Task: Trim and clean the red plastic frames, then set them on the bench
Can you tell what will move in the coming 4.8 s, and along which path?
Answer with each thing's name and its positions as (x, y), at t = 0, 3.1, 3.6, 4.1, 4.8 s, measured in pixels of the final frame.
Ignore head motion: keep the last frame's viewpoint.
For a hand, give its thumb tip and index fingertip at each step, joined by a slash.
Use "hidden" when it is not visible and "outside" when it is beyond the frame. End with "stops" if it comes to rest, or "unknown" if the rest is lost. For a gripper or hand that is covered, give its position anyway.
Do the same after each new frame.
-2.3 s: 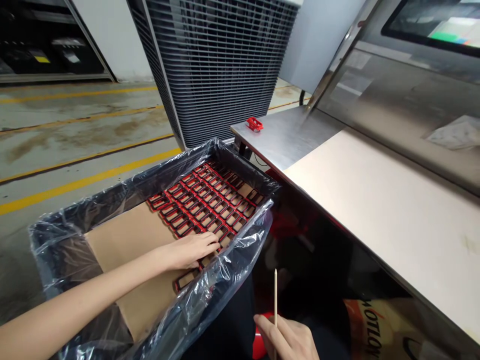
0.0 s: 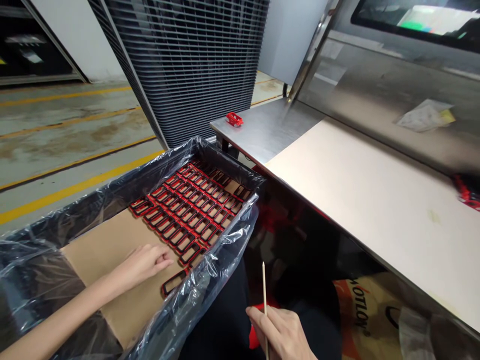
wooden stick: (265, 308) hidden hidden (322, 316) (322, 319)
red and black plastic frame: hidden outside outside outside (333, 342)
red and black plastic frame: hidden outside outside outside (353, 338)
left hand: (173, 261)/(165, 267) outside outside (439, 313)/outside (327, 328)/(324, 317)

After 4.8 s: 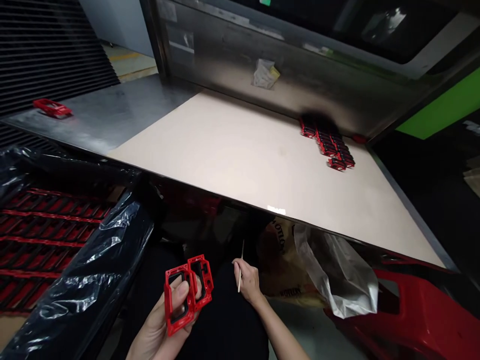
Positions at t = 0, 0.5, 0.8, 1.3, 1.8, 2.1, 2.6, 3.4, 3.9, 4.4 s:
wooden stick: (241, 267) (244, 268) (244, 268) (241, 281) (305, 278) (366, 285) (258, 312) (239, 320) (239, 325) (238, 326)
red and black plastic frame: (179, 298) (182, 308) (181, 308) (191, 315) (207, 305) (214, 305) (219, 312) (205, 319) (202, 327) (201, 332)
red and black plastic frame: (200, 281) (202, 291) (201, 293) (206, 291) (294, 266) (346, 267) hidden hidden hidden hidden
left hand: (194, 285)/(189, 277) (194, 295)/(187, 286) (194, 294)/(188, 291) (202, 294)/(202, 288) (216, 288)/(221, 288) (219, 290)/(226, 290) (227, 298)/(229, 287) (203, 355)/(215, 284) outside/(215, 289) outside/(216, 290)
right hand: (236, 262)/(230, 265) (233, 264)/(234, 265) (232, 265)/(234, 265) (231, 277)/(220, 278) (297, 266)/(289, 274) (360, 263)/(347, 267) (242, 300)/(235, 313) (215, 314)/(217, 334) (213, 322)/(218, 346) (216, 321)/(218, 346)

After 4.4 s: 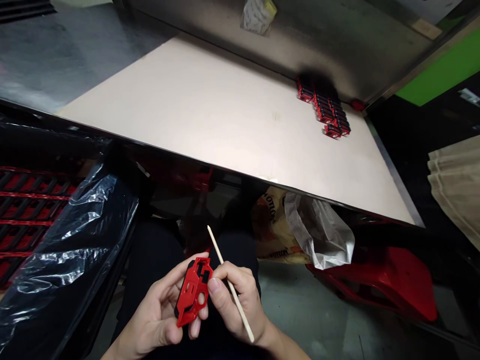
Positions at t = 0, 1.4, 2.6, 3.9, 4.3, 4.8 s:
wooden stick: (230, 283) (228, 280) (223, 283) (225, 273) (226, 268) (233, 267)
red and black plastic frame: (193, 291) (190, 284) (184, 286) (195, 286) (199, 276) (196, 279)
left hand: (182, 329)/(208, 255) (170, 309)/(202, 251) (159, 308)/(201, 255) (192, 309)/(196, 255) (199, 287)/(202, 255) (195, 283)/(203, 260)
right hand: (208, 281)/(211, 301) (208, 276)/(208, 291) (200, 281)/(206, 296) (203, 273)/(204, 285) (206, 269)/(202, 274) (212, 268)/(206, 270)

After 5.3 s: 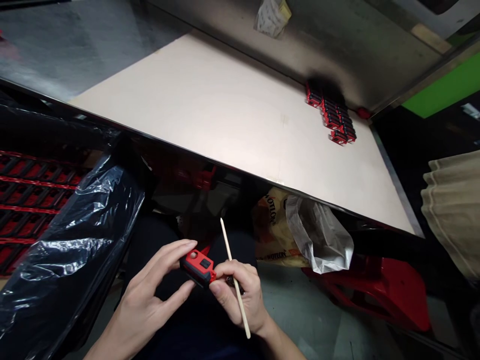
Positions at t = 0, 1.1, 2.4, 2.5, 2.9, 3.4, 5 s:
wooden stick: (235, 278) (225, 290) (242, 287) (248, 284) (233, 270) (230, 270) (209, 291)
red and black plastic frame: (199, 268) (196, 273) (183, 287) (180, 287) (186, 285) (201, 275) hidden
left hand: (189, 274)/(197, 248) (204, 288)/(195, 241) (169, 315)/(193, 245) (162, 308)/(192, 245) (177, 259)/(212, 275) (213, 292)/(194, 244) unknown
right hand: (212, 285)/(211, 286) (201, 300)/(197, 299) (238, 299)/(211, 283) (240, 291)/(216, 279) (214, 280)/(203, 270) (212, 266)/(216, 281) (208, 310)/(206, 288)

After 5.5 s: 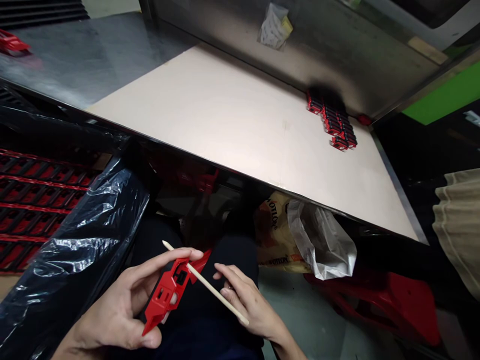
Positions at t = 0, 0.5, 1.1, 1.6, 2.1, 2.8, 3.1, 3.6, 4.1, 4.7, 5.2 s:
wooden stick: (205, 282) (199, 269) (196, 269) (200, 269) (201, 263) (205, 264) (200, 265) (200, 270) stops
red and black plastic frame: (167, 295) (169, 294) (182, 305) (183, 304) (169, 289) (174, 285) (179, 294) (185, 305) stops
metal nail clipper: hidden (261, 265) (216, 301) (213, 297) (215, 309) (212, 306) (214, 297) (212, 300) (212, 300) (216, 297) (218, 298)
left hand: (157, 334)/(190, 251) (179, 325)/(180, 251) (191, 320)/(188, 262) (190, 321)/(188, 262) (174, 326)/(190, 243) (182, 323)/(190, 244) (193, 323)/(188, 248) (197, 325)/(191, 258) (192, 320)/(191, 260) (198, 325)/(192, 260) (195, 323)/(188, 260)
right hand: (222, 291)/(210, 267) (249, 264)/(252, 257) (202, 313)/(213, 283) (208, 303)/(205, 284) (205, 311)/(216, 296) (203, 309)/(211, 291) (211, 299)/(212, 285) (214, 301)/(209, 287) (213, 296)/(207, 288) (227, 291)/(208, 288) (228, 292)/(211, 288)

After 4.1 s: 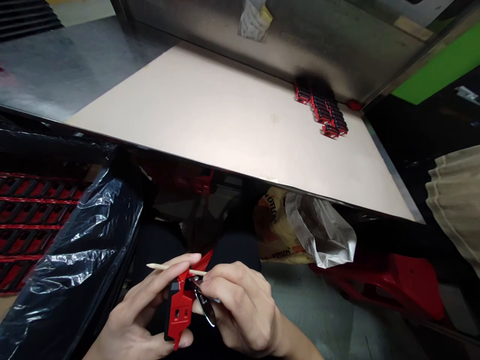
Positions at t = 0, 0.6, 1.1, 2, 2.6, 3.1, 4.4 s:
metal nail clipper: (204, 300) (208, 297) (210, 298) (206, 305) (204, 307) (216, 298) (208, 303)
right hand: (206, 296)/(199, 289) (219, 290)/(200, 289) (220, 291)/(202, 289) (204, 306)/(203, 297) (221, 301)/(200, 297) (220, 292)/(211, 292) (216, 296)/(204, 294)

